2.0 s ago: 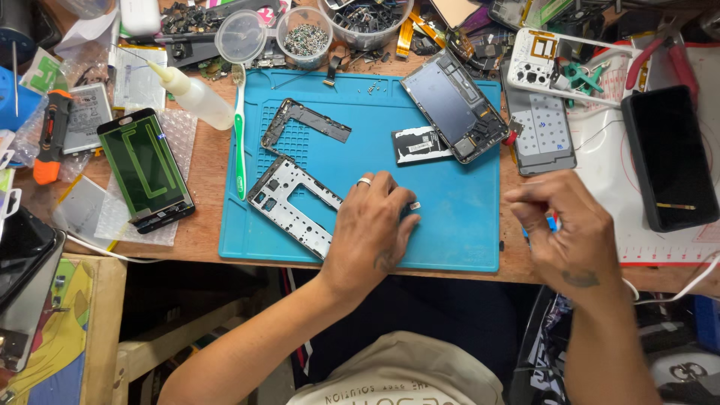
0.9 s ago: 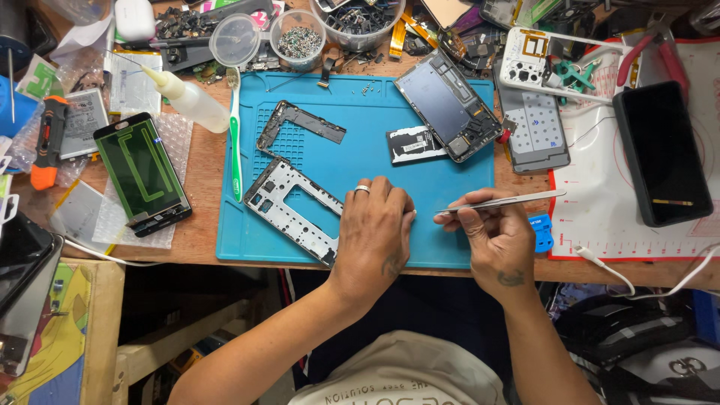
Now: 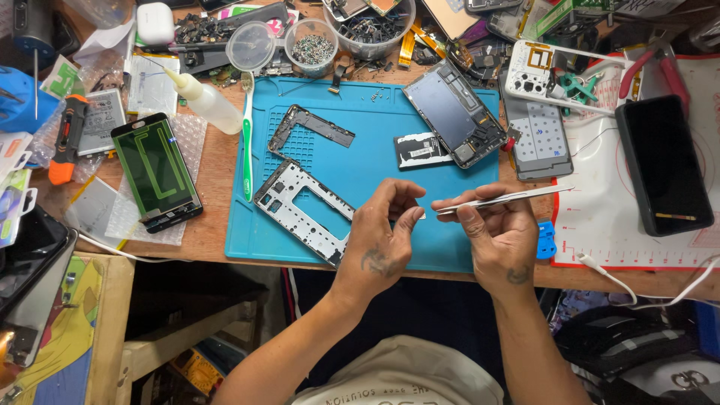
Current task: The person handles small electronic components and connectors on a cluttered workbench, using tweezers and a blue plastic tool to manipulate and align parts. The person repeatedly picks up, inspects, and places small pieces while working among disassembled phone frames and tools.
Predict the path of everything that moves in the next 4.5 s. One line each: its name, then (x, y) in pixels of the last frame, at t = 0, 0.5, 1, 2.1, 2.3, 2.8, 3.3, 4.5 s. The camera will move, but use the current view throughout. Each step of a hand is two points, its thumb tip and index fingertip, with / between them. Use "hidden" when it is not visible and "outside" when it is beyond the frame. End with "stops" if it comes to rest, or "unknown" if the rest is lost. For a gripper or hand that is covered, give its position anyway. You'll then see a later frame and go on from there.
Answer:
metal tweezers: (504, 199) (512, 198) (512, 198) (531, 218) (525, 222) (517, 231) stops
small flex cable component: (421, 216) (418, 221) (416, 220) (439, 213) (437, 213) (433, 214) stops
left hand: (422, 208)/(423, 195) (417, 222)/(411, 223) (409, 228)/(409, 219) (435, 218)/(437, 213) (435, 217)/(435, 210) (431, 221)/(430, 216) stops
right hand: (462, 209)/(478, 190) (468, 206)/(482, 191) (469, 205)/(483, 191) (478, 220)/(502, 205) (473, 222)/(496, 207) (467, 226)/(491, 217) stops

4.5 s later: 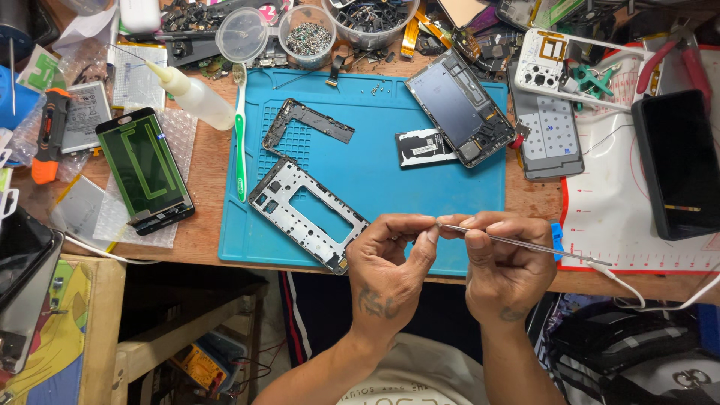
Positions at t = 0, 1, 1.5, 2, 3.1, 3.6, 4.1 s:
metal tweezers: (524, 244) (493, 216) (500, 210) (499, 200) stops
blue plastic razor scraper: (557, 240) (553, 241) (551, 242) (633, 224) (463, 227) stops
right hand: (473, 235)/(495, 226) (511, 243)/(521, 223) (550, 265)/(557, 226) (626, 219)/(631, 212) (451, 233)/(456, 209) stops

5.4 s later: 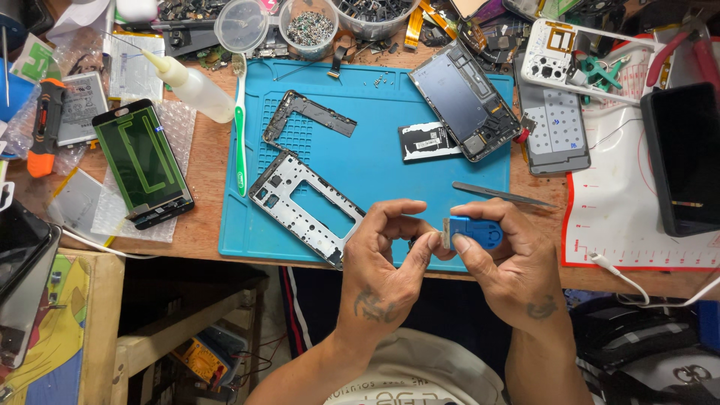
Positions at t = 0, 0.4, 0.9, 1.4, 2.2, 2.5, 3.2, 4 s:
blue plastic razor scraper: (474, 234) (474, 235) (471, 239) (458, 244) (468, 238) (463, 244) (476, 239) (470, 246)
left hand: (433, 237)/(425, 210) (434, 239)/(427, 216) (435, 242)/(428, 224) (429, 235)/(420, 223) (432, 238)/(426, 230) (433, 237)/(422, 227) (440, 242)/(432, 236) (431, 241)/(422, 233)
right hand: (458, 240)/(460, 215) (459, 242)/(457, 217) (460, 248)/(456, 220) (443, 247)/(451, 220) (452, 245)/(458, 215) (443, 248)/(454, 216) (470, 246)/(485, 213) (458, 253)/(478, 231)

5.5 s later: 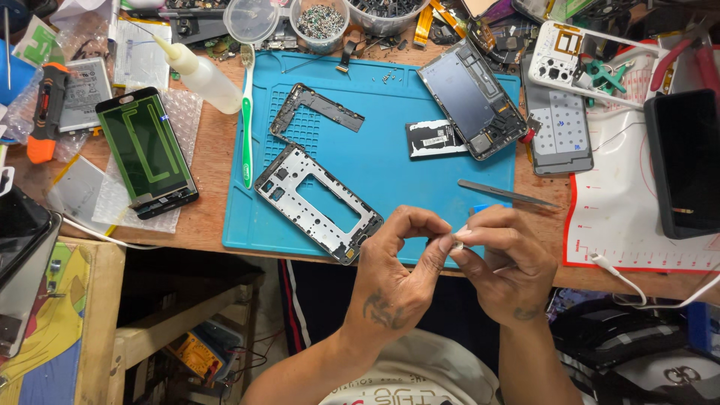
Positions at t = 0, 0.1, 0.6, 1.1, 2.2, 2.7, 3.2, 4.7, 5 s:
small flex cable component: (454, 243) (455, 236) (450, 228) (444, 233) (440, 232) (445, 237) stops
left hand: (448, 237)/(446, 232) (446, 235)/(446, 229) (448, 252)/(448, 244) (451, 260)/(449, 250) (446, 254)/(435, 248) (443, 256)/(430, 253) (443, 254)/(431, 253) (443, 249)/(435, 252) (440, 246)/(431, 250)

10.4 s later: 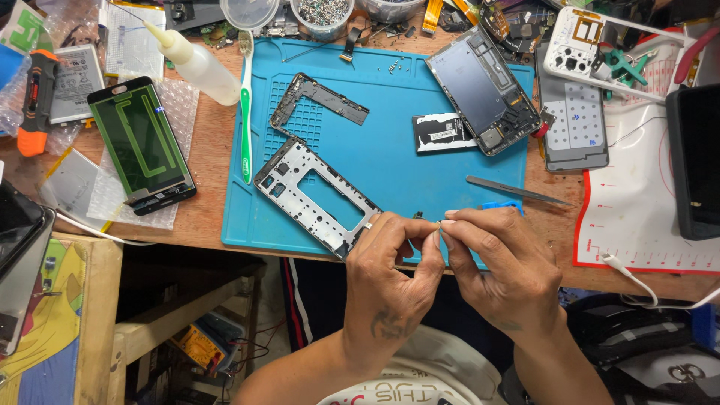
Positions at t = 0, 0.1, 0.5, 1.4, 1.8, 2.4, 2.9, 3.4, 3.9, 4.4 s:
small flex cable component: (425, 220) (425, 219) (428, 221) (419, 212) (424, 212) (416, 212) (420, 213) (414, 212) (414, 213) (422, 217)
left hand: (437, 236)/(435, 236) (438, 236)/(435, 236) (438, 236)/(433, 236) (415, 228)/(411, 228) (415, 229)/(411, 228) (413, 229)/(411, 228) (407, 228)/(406, 229) stops
right hand: (440, 231)/(451, 222) (440, 230)/(451, 222) (443, 228)/(451, 225) (461, 237)/(454, 241) (465, 238)/(457, 243) (471, 238)/(464, 245) (506, 227)/(511, 222) (520, 248)/(523, 241) (521, 249)/(519, 233) (521, 241)/(526, 229)

